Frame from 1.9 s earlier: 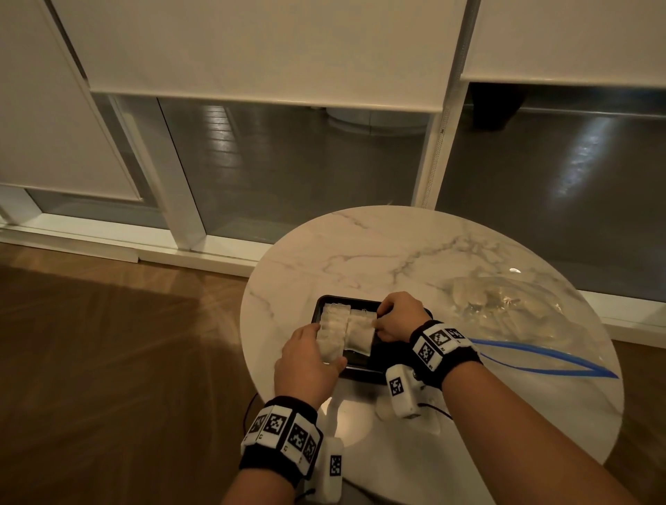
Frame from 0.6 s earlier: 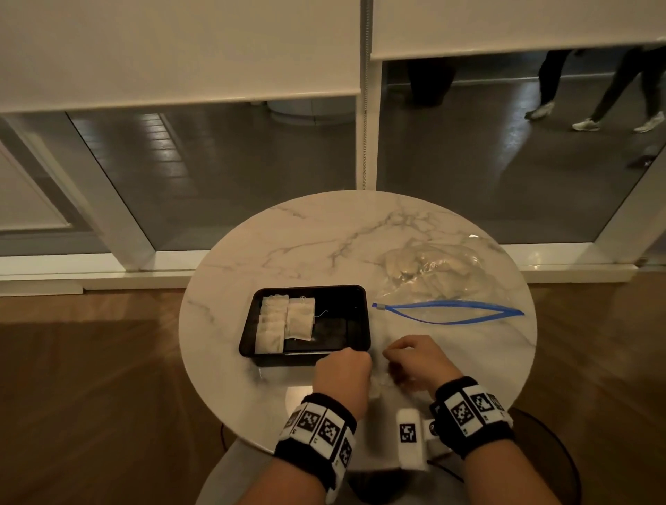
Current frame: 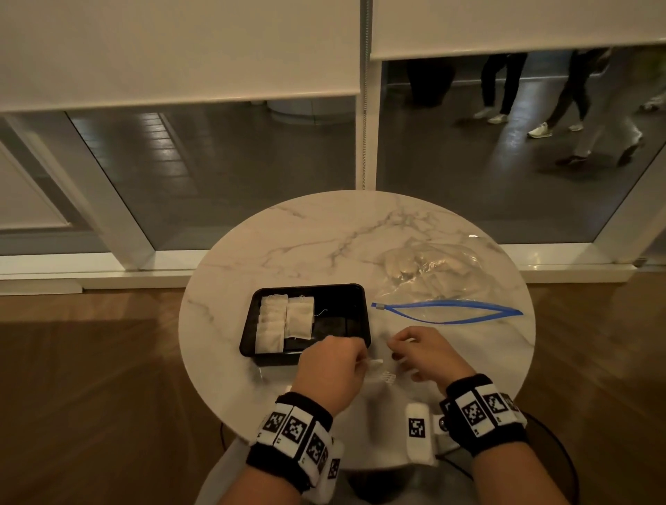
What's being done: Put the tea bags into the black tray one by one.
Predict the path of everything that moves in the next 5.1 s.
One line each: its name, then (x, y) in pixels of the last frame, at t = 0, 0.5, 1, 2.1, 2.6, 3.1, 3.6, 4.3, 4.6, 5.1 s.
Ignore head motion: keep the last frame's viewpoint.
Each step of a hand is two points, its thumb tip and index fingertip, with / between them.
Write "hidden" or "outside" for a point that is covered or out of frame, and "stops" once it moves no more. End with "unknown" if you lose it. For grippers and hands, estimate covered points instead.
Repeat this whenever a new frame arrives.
white tea bag: (375, 370) (344, 334) (329, 310) (297, 324) (295, 330) stops
left hand: (368, 354)/(368, 355) (342, 328)/(344, 324) (294, 307)/(300, 300) (270, 340)/(263, 326) (270, 341)/(263, 329) (270, 341)/(263, 327) (270, 341)/(262, 328) (330, 318)/(327, 307) (404, 322)/(411, 305) (416, 306)/(416, 284)
right hand: (388, 338)/(388, 343) (357, 327)/(355, 324) (338, 311)/(336, 307) (308, 327)/(305, 322) (303, 343)/(304, 328) (308, 334)/(311, 323) (308, 330)/(309, 321) (399, 296)/(395, 298) (435, 317)/(424, 322) (424, 315)/(422, 327)

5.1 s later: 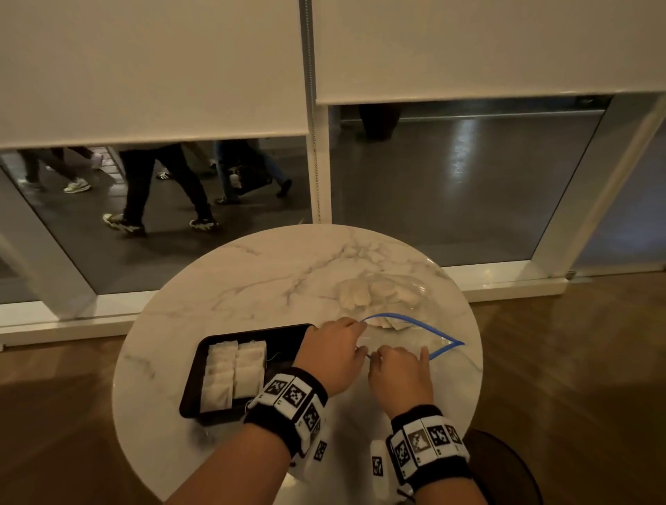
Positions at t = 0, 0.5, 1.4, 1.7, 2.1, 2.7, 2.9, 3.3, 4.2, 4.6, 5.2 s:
clear zip bag with blue seal: (393, 310) (394, 325) (381, 318) (382, 317) (382, 319) stops
white tea bag: hidden hidden hidden hidden (385, 354) (337, 374) (318, 376) (312, 368) (315, 348) (301, 368) (299, 344)
white tea bag: hidden hidden hidden hidden (381, 343) (329, 353) (308, 352) (280, 348) (283, 356) (277, 361) (227, 351)
left hand: (367, 344)/(367, 320) (350, 355)/(375, 335) (359, 365)/(374, 327) (352, 361)/(371, 326) (358, 351)/(367, 324) (331, 357)/(332, 352) (308, 355)/(309, 349) (280, 357)/(284, 350) (293, 358)/(298, 360) (289, 367)/(294, 372) (238, 358)/(242, 356)
right hand: (376, 352)/(376, 363) (399, 339)/(405, 332) (386, 333)/(377, 332) (392, 342)/(394, 342) (393, 360)/(389, 354) (345, 366)/(341, 362) (325, 370)/(323, 360) (320, 372)/(320, 360) (322, 362)/(327, 353) (313, 360)/(317, 339) (308, 337)/(304, 343)

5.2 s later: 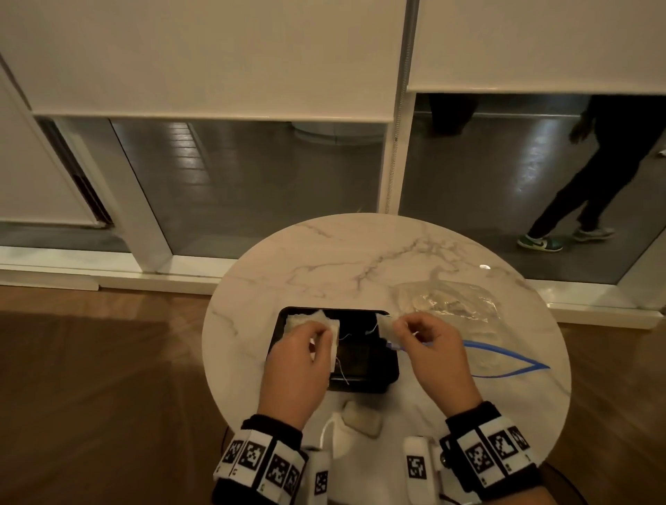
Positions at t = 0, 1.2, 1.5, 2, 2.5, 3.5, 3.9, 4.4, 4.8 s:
white tea bag: (388, 329) (322, 360) (322, 360) (321, 359) (322, 358) hidden hidden (323, 360) hidden
white tea bag: (321, 323) (259, 342) (259, 342) (258, 341) (267, 333) (352, 343) (358, 345) (351, 349) (323, 358)
left hand: (330, 331)/(333, 330) (281, 367)/(265, 333) (280, 368)/(264, 334) (281, 367)/(263, 332) (284, 359)/(273, 325) (341, 330)/(342, 323) (344, 333)/(348, 330) (309, 355)/(309, 358) (311, 368)/(307, 381)
right hand: (397, 323)/(394, 328) (330, 354)/(327, 354) (332, 353)/(327, 352) (333, 349)/(329, 348) (337, 336)/(338, 328) (370, 333)/(364, 334) (372, 334)/(367, 335) (361, 338)/(357, 340) (334, 345)/(331, 348)

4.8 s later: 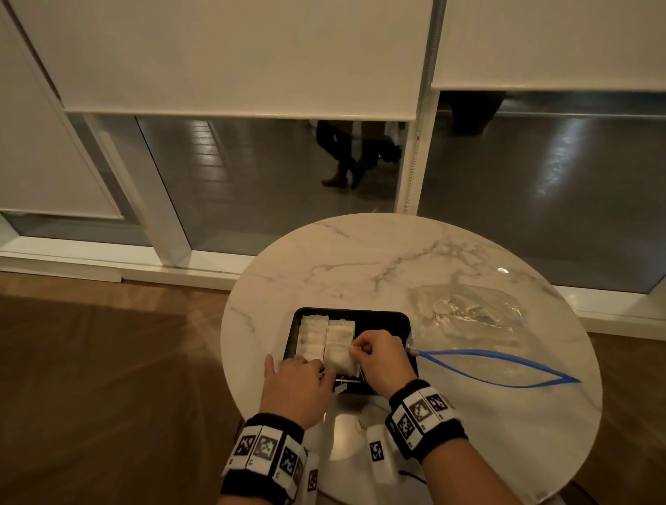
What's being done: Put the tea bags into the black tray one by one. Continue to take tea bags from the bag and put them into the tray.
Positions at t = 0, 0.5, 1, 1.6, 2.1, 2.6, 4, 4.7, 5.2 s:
left hand: (329, 369)/(324, 381) (330, 368)/(323, 381) (322, 359)/(321, 376) (323, 370)/(321, 364) (321, 370)/(321, 364) (320, 364)/(320, 352) (320, 365)/(324, 365) (326, 361)/(324, 356) (304, 338)/(320, 321)
right hand: (352, 346)/(349, 349) (344, 350)/(343, 350) (340, 357)/(344, 351) (341, 355)/(343, 352) (340, 374)/(335, 360) (336, 374)/(336, 375) (347, 362)/(351, 358) (356, 356)/(349, 351) (378, 328)/(375, 317)

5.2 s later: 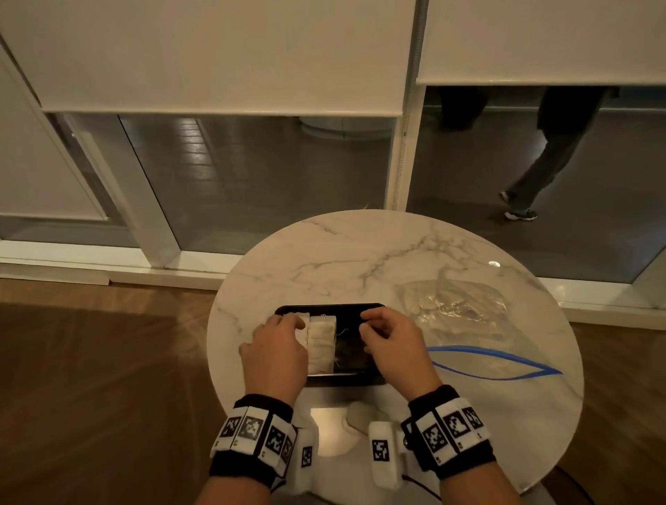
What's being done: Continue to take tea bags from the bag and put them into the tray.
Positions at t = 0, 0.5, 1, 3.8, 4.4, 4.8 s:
clear zip bag with blue seal: (464, 324) (468, 321) (472, 319) (454, 310) (479, 320) (477, 320)
white tea bag: hidden hidden hidden hidden (475, 326) (474, 343)
left hand: (289, 337)/(304, 320) (424, 357)/(429, 341) (425, 328)/(428, 321) (406, 359)/(455, 311) (408, 347)/(456, 306) (427, 359)/(450, 322)
right hand: (362, 325)/(359, 314) (458, 351)/(449, 359) (469, 365)/(452, 334) (447, 318)/(435, 310) (461, 324)/(463, 315) (460, 354)/(463, 333)

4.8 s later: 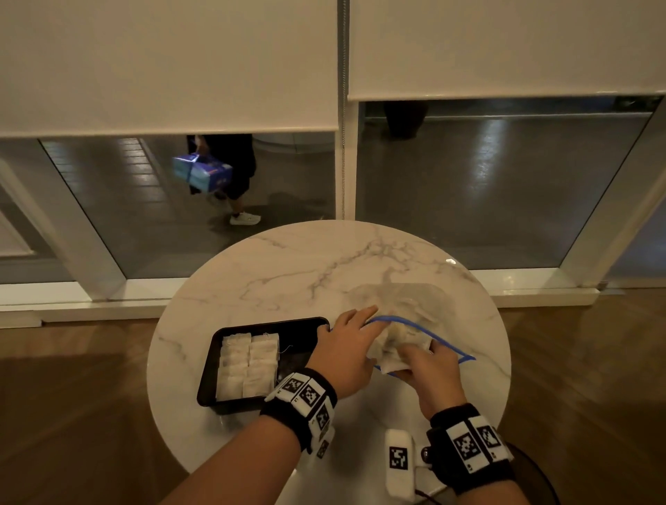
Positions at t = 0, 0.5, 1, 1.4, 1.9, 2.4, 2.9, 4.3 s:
white tea bag: hidden (371, 372) (318, 381) (326, 407) stops
white tea bag: (392, 357) (389, 385) (360, 392) (352, 392) (328, 378) (316, 372) (278, 373) (222, 350)
white tea bag: (409, 339) (397, 362) (373, 363) (367, 364) (352, 355) (348, 350) (389, 331) (292, 337)
left hand: (369, 361)/(387, 322) (372, 386)/(383, 362) (315, 390)/(323, 379) (303, 391)/(314, 376) (315, 364)/(324, 358) (319, 371)/(320, 360) (277, 370)/(279, 363) (212, 353)/(215, 359)
right hand: (398, 352)/(399, 331) (387, 373)/(377, 362) (360, 376)/(355, 368) (353, 373)/(351, 361) (338, 365)/(335, 348) (335, 357)/(331, 348) (382, 333)/(374, 330) (302, 329)/(298, 330)

